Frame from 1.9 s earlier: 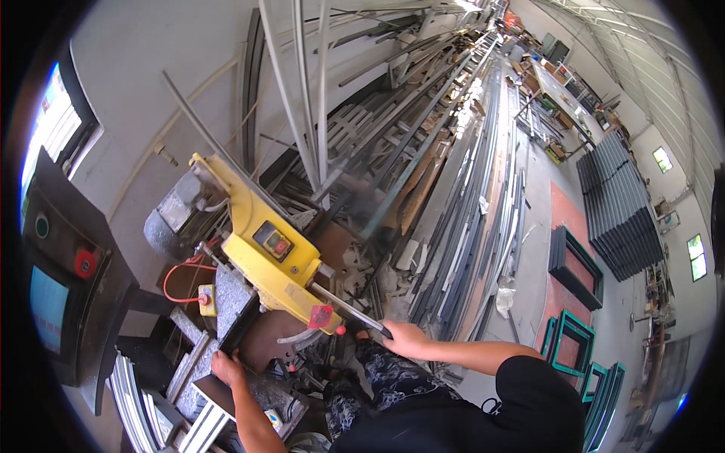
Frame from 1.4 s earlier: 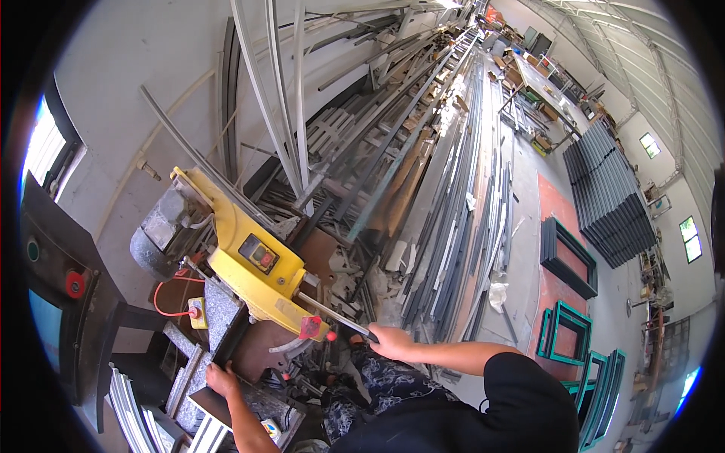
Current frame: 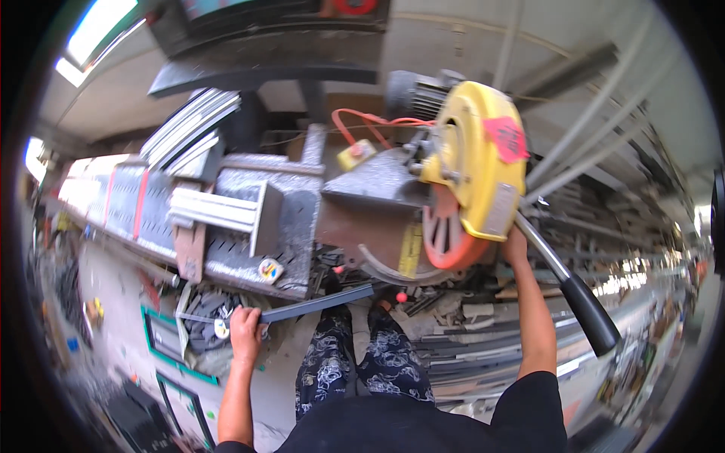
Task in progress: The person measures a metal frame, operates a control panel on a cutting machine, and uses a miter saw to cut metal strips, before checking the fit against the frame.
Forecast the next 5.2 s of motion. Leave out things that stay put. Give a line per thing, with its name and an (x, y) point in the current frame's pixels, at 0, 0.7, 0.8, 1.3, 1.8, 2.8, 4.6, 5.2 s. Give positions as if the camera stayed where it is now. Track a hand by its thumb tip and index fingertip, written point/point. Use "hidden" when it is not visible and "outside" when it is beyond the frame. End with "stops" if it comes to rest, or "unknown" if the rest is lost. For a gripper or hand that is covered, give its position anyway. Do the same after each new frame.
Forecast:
yellow miter saw head with lever handle: (481, 159) (481, 159) (481, 159) (481, 159) (481, 159) (481, 159) (433, 201) (429, 200)
short dark gray metal strip: (308, 306) (196, 293) (178, 282) (177, 243) (177, 241) (186, 249) stops
short dark gray metal strip: hidden hidden hidden (363, 211) (356, 206) (345, 205) (342, 197) (343, 198)
left hand: (264, 326)/(258, 312) (186, 333)/(178, 327) (186, 326)/(177, 324) (196, 274)/(195, 280) (199, 268)/(190, 274) (321, 221)/(308, 199) (312, 206)/(309, 195) (311, 206)/(309, 195)
right hand: (497, 230)/(498, 226) (471, 252)/(471, 242) (463, 249)/(462, 239) (331, 210)/(331, 209) (321, 208)/(322, 206) (336, 279)/(332, 271) (429, 352)/(436, 355) (425, 351)/(431, 353)

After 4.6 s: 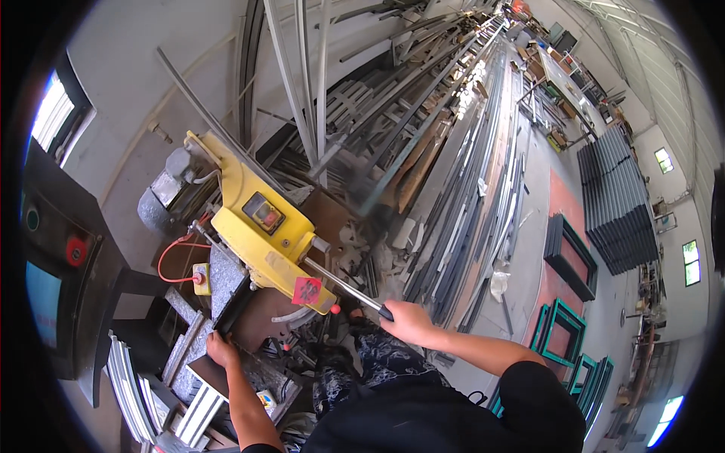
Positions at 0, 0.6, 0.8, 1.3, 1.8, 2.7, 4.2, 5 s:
yellow miter saw head with lever handle: (265, 241) (264, 243) (261, 242) (259, 243) (259, 243) (260, 246) (225, 211) (210, 209)
short dark gray metal strip: (232, 309) (234, 308) (232, 308) (229, 309) (228, 309) (227, 309) (277, 323) (346, 369)
left hand: (228, 337)/(219, 335) (228, 338)/(218, 334) (226, 337)/(216, 333) (225, 336)/(214, 331) (225, 336)/(215, 332) (223, 336)/(213, 332) (282, 361)/(275, 365) (341, 422)/(355, 417)
right hand: (382, 319)/(389, 314) (382, 320)/(387, 316) (381, 322)/(385, 314) (380, 322)/(383, 314) (379, 322)/(383, 314) (374, 320)/(379, 311) (269, 267)/(294, 233) (271, 289)/(292, 246)

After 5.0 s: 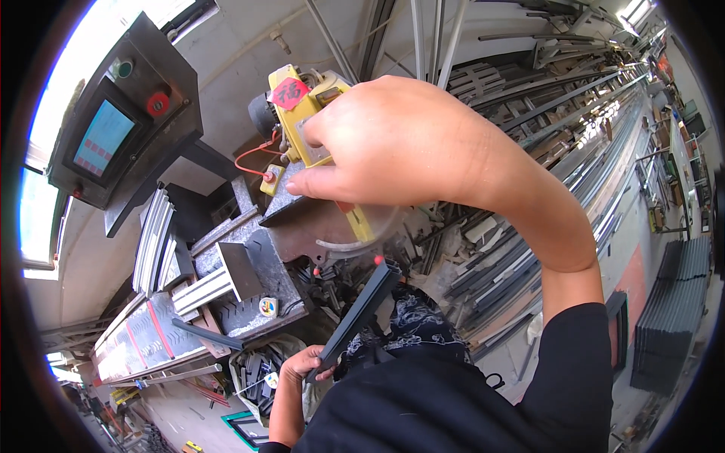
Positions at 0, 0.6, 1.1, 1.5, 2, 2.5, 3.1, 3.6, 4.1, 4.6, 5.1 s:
short dark gray metal strip: (356, 317) (348, 313) (334, 299) (311, 298) (310, 292) (306, 282) (302, 283) (289, 284) (267, 302) (276, 306) (296, 303)
left hand: (317, 361)/(334, 365) (309, 359)/(329, 370) (332, 332)/(325, 308) (285, 309)/(278, 278) (274, 296)/(268, 279) (262, 279)/(264, 264) (252, 277)/(267, 261) (276, 298)/(279, 265) (234, 316)/(254, 283) (215, 312)/(233, 284) (219, 303)/(243, 283)
right hand: (310, 183)/(352, 158) (447, 219)/(455, 181) (326, 329)/(327, 306) (338, 318)/(331, 288) (346, 313)/(341, 284) (337, 304)/(342, 282) (330, 308)/(338, 286) (318, 296)/(320, 273) (322, 318)/(306, 291) (342, 323)/(333, 302) (361, 325)/(356, 304)

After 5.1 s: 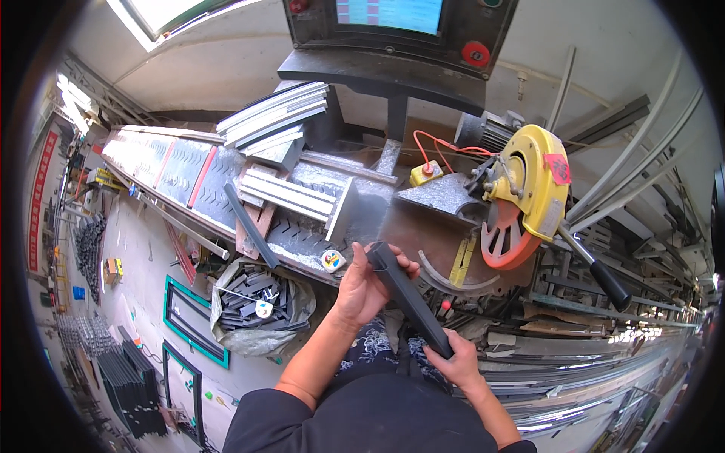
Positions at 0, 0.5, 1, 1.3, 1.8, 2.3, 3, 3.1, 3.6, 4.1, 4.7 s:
short dark gray metal strip: (410, 299) (442, 311) (511, 334) (504, 292) (505, 249) (500, 245) (508, 252) (511, 279) (392, 286) (234, 258) (240, 223)
left hand: (351, 243)/(394, 250) (404, 252)/(436, 272) (483, 299)/(490, 298) (474, 272)/(479, 271) (450, 280)/(454, 281) (445, 281)/(449, 283) (444, 288)/(448, 290) (439, 295)/(441, 298) (419, 309)/(419, 308) (232, 240)/(229, 249) (236, 220)/(230, 230)
right hand: (427, 350)/(437, 332) (446, 350)/(458, 338) (486, 365)/(499, 356) (493, 320)/(498, 320) (500, 276)/(505, 278) (496, 271)/(501, 270) (500, 280)/(504, 281) (503, 301)/(506, 302) (412, 323)/(417, 306) (392, 337)/(395, 328) (444, 335)/(446, 332)

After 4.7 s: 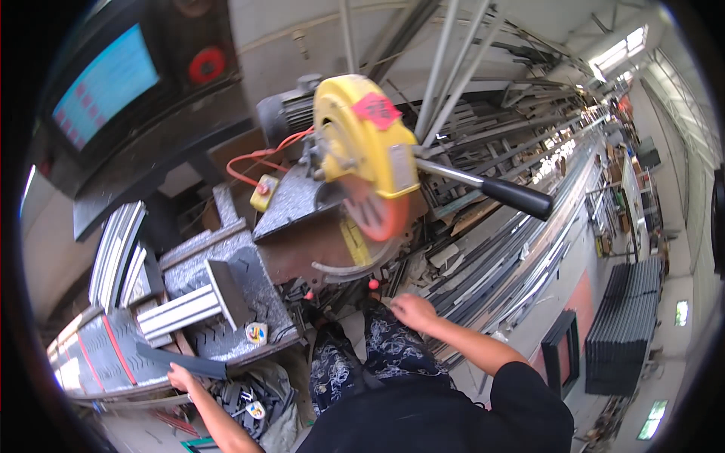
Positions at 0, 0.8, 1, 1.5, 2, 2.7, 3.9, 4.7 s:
yellow miter saw head with lever handle: (365, 136) (365, 136) (365, 136) (365, 136) (365, 136) (365, 136) (365, 136) (375, 178)
long dark gray metal bar: hidden (521, 149) (511, 152) (521, 155) (507, 162) (486, 159) (449, 133) (454, 158)
left hand: (170, 362)/(174, 373) (341, 346)/(335, 343) (352, 330)/(346, 326) (372, 234)/(368, 220) (357, 259)/(351, 244) (287, 254)/(280, 245) (253, 254)/(252, 252) (260, 248)/(259, 247)
right hand: (394, 310)/(394, 306) (440, 193)/(437, 190) (427, 194)/(425, 195) (408, 205)/(407, 205) (359, 224)/(360, 223) (370, 233)/(370, 228) (405, 191)/(403, 195) (446, 290)/(446, 240)

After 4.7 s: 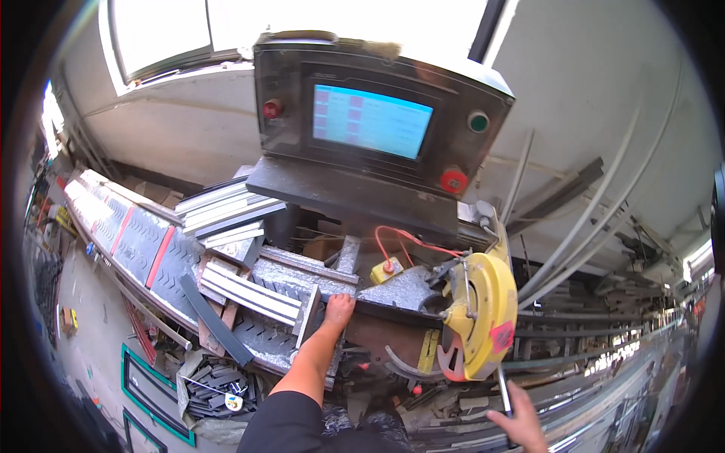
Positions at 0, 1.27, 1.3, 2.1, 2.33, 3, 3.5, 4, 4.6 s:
yellow miter saw head with lever handle: (481, 314) (441, 304) (441, 305) (439, 299) (440, 298) (440, 303) (488, 304) (498, 280) (500, 276)
short dark gray metal strip: hidden hidden hidden hidden hidden hidden (386, 332) (266, 337) (212, 298)
left hand: (350, 304)/(350, 303) (332, 291)/(331, 290) (332, 291)/(331, 290) (329, 288)/(329, 285) (329, 291)/(330, 286) (330, 290)/(331, 286) (344, 342)/(347, 334) (263, 383)/(251, 381) (237, 335)/(225, 336)
right hand: (485, 418)/(507, 384) (435, 420)/(441, 421) (435, 420)/(441, 421) (430, 417)/(436, 416) (430, 416)/(436, 416) (431, 416)/(437, 416) (517, 398)/(532, 378) (571, 335)/(573, 322) (576, 326)/(577, 319)

